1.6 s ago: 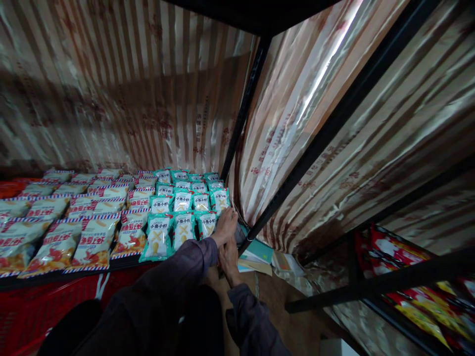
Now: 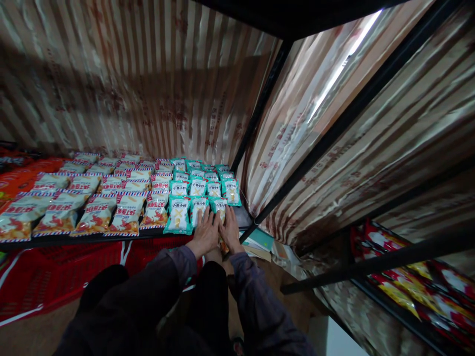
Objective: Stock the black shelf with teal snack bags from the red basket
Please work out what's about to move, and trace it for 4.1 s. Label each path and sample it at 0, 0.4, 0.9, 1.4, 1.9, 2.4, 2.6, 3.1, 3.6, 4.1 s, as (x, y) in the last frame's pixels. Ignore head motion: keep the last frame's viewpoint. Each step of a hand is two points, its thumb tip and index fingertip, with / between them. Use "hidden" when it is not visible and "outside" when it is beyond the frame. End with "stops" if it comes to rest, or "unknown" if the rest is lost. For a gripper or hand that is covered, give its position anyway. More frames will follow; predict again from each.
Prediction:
left hand: (217, 230)/(219, 213) (217, 229)/(219, 214) (212, 227)/(213, 210) (211, 224)/(212, 210) (211, 224)/(213, 210) (209, 201)/(209, 188) (208, 192)/(210, 182) (208, 190)/(207, 182) (203, 188)/(202, 178) (187, 228)/(188, 212)
right hand: (219, 217)/(226, 205) (220, 214)/(227, 203) (216, 213)/(224, 202) (216, 213)/(223, 202) (215, 214)/(223, 202) (217, 202)/(221, 191) (214, 196)/(216, 185) (211, 195)/(212, 187) (218, 193)/(218, 185) (198, 218)/(198, 204)

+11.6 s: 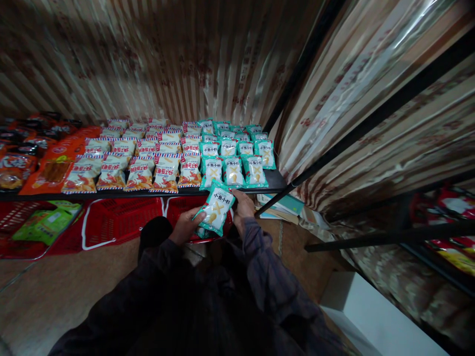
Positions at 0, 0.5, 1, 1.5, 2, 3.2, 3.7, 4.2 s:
teal snack bag: (217, 209) (210, 196) (209, 191) (214, 189) (221, 187) (219, 200) (222, 199) (223, 200)
left hand: (206, 214)/(208, 210) (203, 202)/(204, 200) (205, 196)/(204, 195) (210, 196)/(207, 194) (217, 198)/(211, 182) (208, 178)/(206, 183) (209, 176)/(207, 180) (209, 177)/(205, 179)
right hand: (231, 190)/(235, 193) (227, 192)/(227, 188) (219, 205)/(219, 196) (224, 205)/(226, 195) (232, 207)/(235, 194) (231, 230)/(229, 215) (235, 217)/(228, 220) (234, 221)/(232, 223)

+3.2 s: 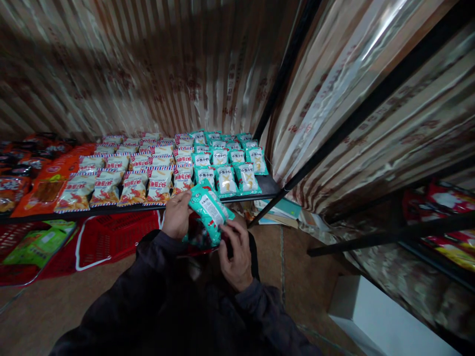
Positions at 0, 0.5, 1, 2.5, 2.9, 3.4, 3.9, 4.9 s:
teal snack bag: (211, 210) (214, 208) (216, 210) (210, 223) (214, 221) (210, 218) (207, 221) (222, 213)
left hand: (196, 190)/(196, 194) (198, 187)/(197, 191) (199, 188)/(195, 190) (207, 195)/(201, 196) (207, 193)/(202, 195) (201, 191)/(199, 193) (200, 194)/(198, 197) (210, 197)/(205, 202)
right hand: (224, 241)/(220, 226) (225, 227)/(220, 231) (225, 232)/(224, 234) (236, 226)/(236, 227) (242, 225)/(241, 230) (237, 221)/(239, 218) (232, 234)/(220, 219) (231, 223)/(229, 215)

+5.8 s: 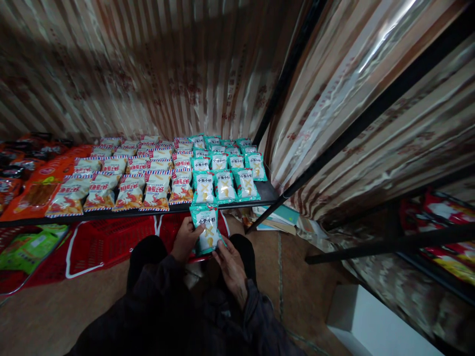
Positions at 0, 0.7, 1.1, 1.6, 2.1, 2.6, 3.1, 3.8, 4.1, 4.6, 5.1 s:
teal snack bag: (206, 228) (223, 211) (229, 206) (252, 195) (270, 181) (273, 174) (267, 177) (267, 176) (266, 175) stops
left hand: (208, 224)/(199, 221) (226, 210)/(215, 201) (234, 204)/(222, 197) (258, 194)/(246, 188) (273, 180)/(263, 175) (271, 174)/(263, 167) (267, 176)/(257, 169) (266, 179)/(257, 170) (270, 179)/(259, 169) (270, 176)/(261, 168) (267, 172)/(261, 162)
right hand: (219, 241)/(219, 237) (234, 222)/(232, 218) (239, 217)/(238, 213) (263, 205)/(261, 203) (282, 191)/(283, 187) (276, 188)/(282, 184) (271, 191)/(277, 186) (266, 194)/(270, 183) (265, 193)/(268, 182) (263, 190)/(265, 178) (266, 183)/(270, 172)

